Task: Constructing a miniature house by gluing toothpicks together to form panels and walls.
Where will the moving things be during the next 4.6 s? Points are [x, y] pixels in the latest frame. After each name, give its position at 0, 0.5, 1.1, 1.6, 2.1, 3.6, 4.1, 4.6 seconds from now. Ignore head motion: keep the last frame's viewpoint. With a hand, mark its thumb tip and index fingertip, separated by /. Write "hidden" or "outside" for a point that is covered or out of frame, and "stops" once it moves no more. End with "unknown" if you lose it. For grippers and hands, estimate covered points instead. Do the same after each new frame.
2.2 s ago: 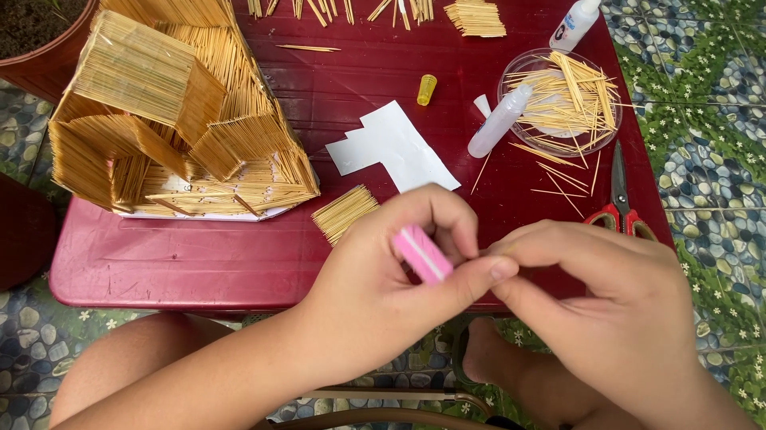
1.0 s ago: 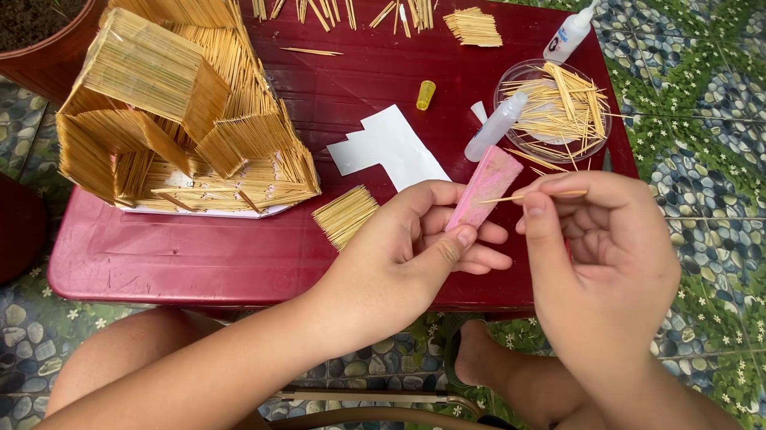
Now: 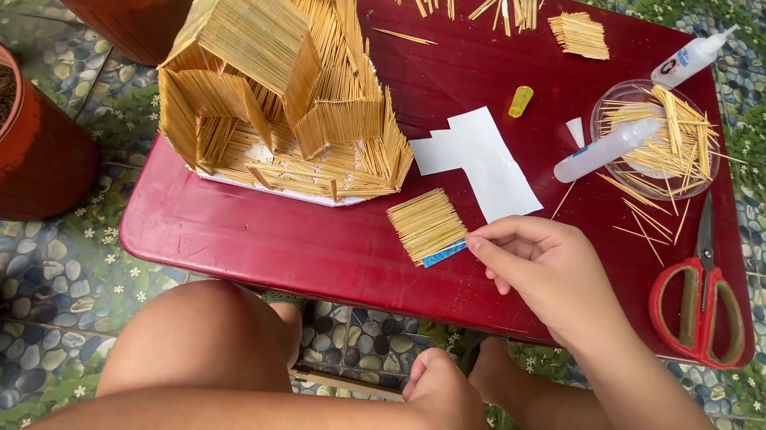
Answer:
single toothpick: [455, 246] [448, 246] [442, 249] [441, 248] [443, 250] [434, 250] [435, 250] [441, 245]
left hand: [453, 419]/[430, 421] [427, 416]/[412, 418] [427, 421]/[412, 421] [429, 426]/[415, 426] outside/[425, 425] stops
right hand: [472, 246]/[463, 248] [473, 244]/[465, 244] [467, 238]/[464, 238] [466, 238]/[465, 237] [470, 242]/[463, 237] [452, 258]/[436, 253] [458, 251]/[441, 243] [457, 267]/[433, 232]

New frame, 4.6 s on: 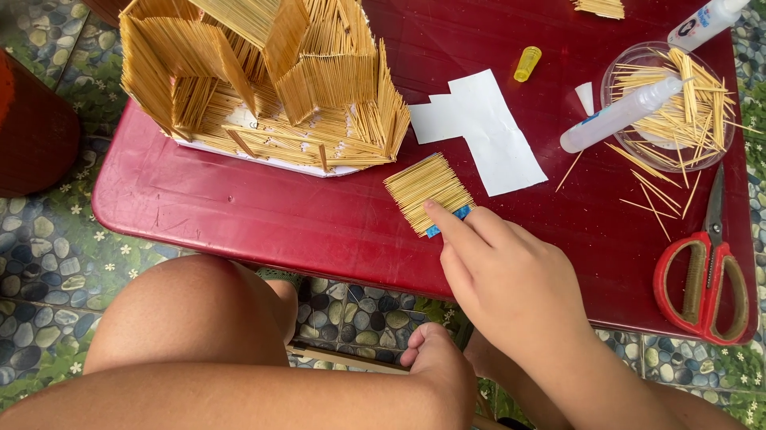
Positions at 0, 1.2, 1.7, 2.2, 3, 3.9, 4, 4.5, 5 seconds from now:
pink sanding block: hidden hidden hidden hidden [529, 97] [509, 40] [509, 32] [514, 64] [509, 74]
single toothpick: hidden [661, 213] hidden hidden [574, 140] [523, 133] [527, 128] [520, 150] [507, 158]
translucent glue bottle: [619, 115] [619, 115] [619, 115] [619, 115] [619, 115] [534, 186] [568, 151] [593, 66] [582, 60]
left hand: [445, 406]/[423, 396] [436, 391]/[420, 380] unknown
right hand: [460, 243]/[435, 206] [700, 227]/[687, 218] [667, 183]/[652, 191] [711, 153]/[698, 143] [590, 156]/[588, 152] [564, 190]/[533, 170] [590, 163]/[572, 131] [582, 83]/[595, 54] [564, 78]/[614, 42]

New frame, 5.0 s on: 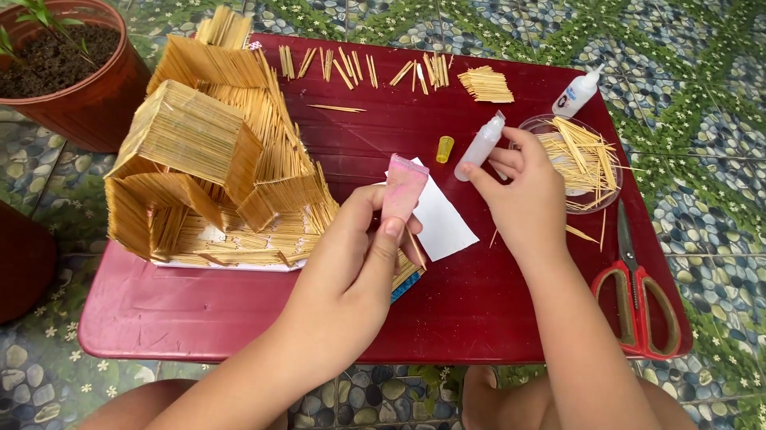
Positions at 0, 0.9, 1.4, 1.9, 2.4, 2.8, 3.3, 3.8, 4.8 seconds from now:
pink sanding block: [403, 189] [465, 207] [485, 212] [482, 212] stops
single toothpick: [415, 247] [522, 213] [513, 250] [532, 242] [532, 231] [515, 249] [522, 244] [523, 240] [553, 219]
left hand: [398, 220]/[420, 226] [465, 240]/[478, 235] [484, 248]/[497, 228] [484, 250]/[493, 230] [480, 246]/[489, 228] [482, 249]/[490, 230] [476, 245]/[485, 229] [479, 249]/[484, 224] [481, 250]/[487, 232]
right hand: [468, 164]/[499, 132] [523, 216]/[516, 213] [504, 240]/[494, 242] [518, 234]/[507, 245] [515, 230]/[508, 242] [505, 239]/[498, 246] [504, 238]/[496, 243] [504, 235]/[500, 244] [544, 225]/[537, 215]

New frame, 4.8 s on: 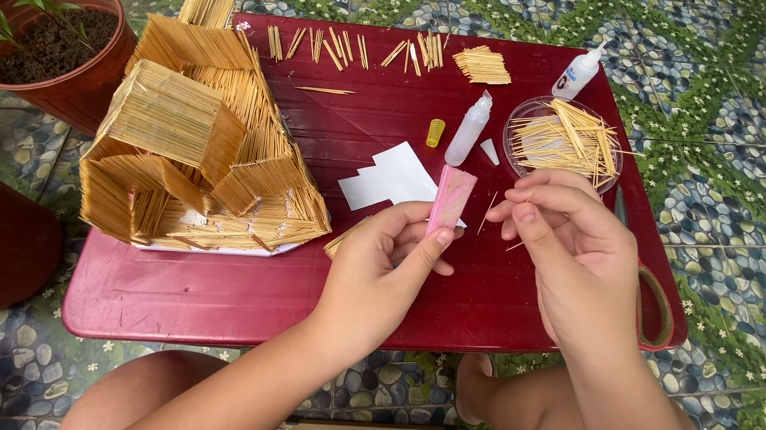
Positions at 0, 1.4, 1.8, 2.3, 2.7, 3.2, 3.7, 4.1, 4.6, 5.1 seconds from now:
pink sanding block: [450, 199] [450, 196] [448, 197] [441, 193] [442, 193] [443, 195] [445, 198] [456, 206] [463, 212] [465, 217]
single toothpick: [527, 203] [501, 200] [509, 200] [489, 208] [500, 199] [484, 207] [517, 190] [498, 200] [541, 190] [517, 204]
left hand: [450, 235]/[460, 217] [445, 231]/[457, 216] [443, 231]/[451, 208] [441, 229]/[441, 203] [444, 231]/[442, 205] [445, 234]/[443, 207] [444, 235]/[442, 210] [452, 245]/[453, 220] [455, 250]/[457, 225] [453, 248]/[467, 231]
right hand: [517, 209]/[511, 199] [513, 202]/[505, 193] [516, 206]/[509, 193] [506, 212]/[495, 202] [507, 205]/[500, 195] [504, 207]/[497, 196] [528, 199]/[518, 187] [518, 204]/[508, 193] [552, 199]/[543, 193] [530, 206]/[522, 202]

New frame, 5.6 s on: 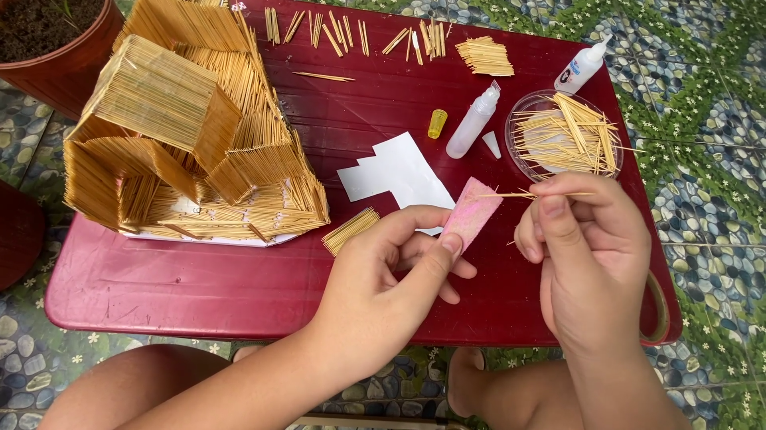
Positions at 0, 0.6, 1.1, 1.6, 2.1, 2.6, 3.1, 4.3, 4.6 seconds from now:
pink sanding block: [472, 213] [474, 224] [474, 226] [474, 229] [475, 228] [474, 228] [478, 230] [469, 228] [470, 227]
single toothpick: [533, 195] [539, 191] [556, 184] [530, 195] [520, 200] [544, 200] [540, 187] [522, 207] [525, 207]
left hand: [456, 241]/[470, 230] [462, 249]/[476, 242] [464, 253]/[476, 247] [464, 252]/[476, 246] [464, 252]/[475, 246] [462, 252]/[476, 244] [468, 257]/[478, 249] [464, 253]/[472, 249] [464, 251]/[473, 249]
right hand: [545, 197]/[537, 195] [551, 191]/[543, 193] [563, 189]/[557, 190] [541, 193]/[533, 193] [540, 192]/[529, 193] [551, 193]/[564, 200] [554, 184]/[575, 182] [536, 199]/[561, 203] [543, 199]/[568, 202]

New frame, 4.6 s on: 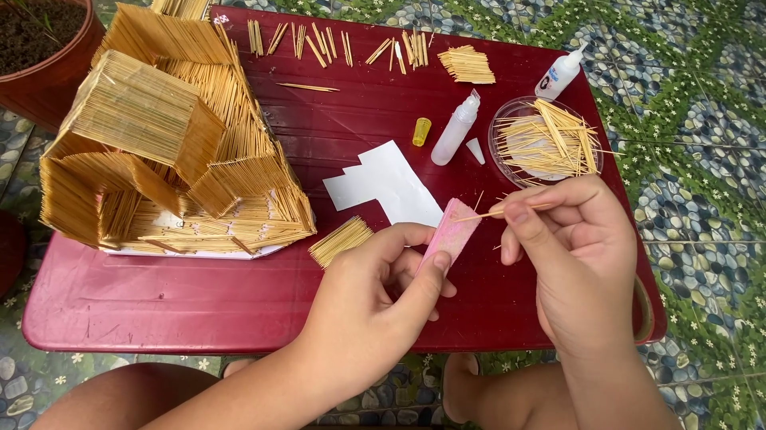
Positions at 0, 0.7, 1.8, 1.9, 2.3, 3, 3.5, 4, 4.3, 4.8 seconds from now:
pink sanding block: [451, 234] [445, 224] [443, 218] [439, 219] [438, 218] [454, 248] hidden hidden hidden outside
single toothpick: [505, 213] [501, 216] [482, 229] [494, 211] [511, 212] [529, 184] [408, 248] [386, 268] [378, 280] [369, 278]
left hand: [446, 258]/[455, 256] [447, 259]/[445, 238] [452, 266]/[436, 227] [448, 262]/[433, 229] [451, 264]/[430, 228] [448, 292]/[446, 261] [437, 417]/[453, 412] outside outside [416, 406]/[387, 396]
right hand: [522, 204]/[546, 207] [514, 213]/[540, 218] [497, 219]/[520, 220] [502, 210]/[527, 212] [523, 212]/[549, 214] [540, 188]/[561, 196] [418, 242]/[421, 229] [402, 267]/[396, 264] [401, 273]/[396, 272] [390, 260]/[391, 263]

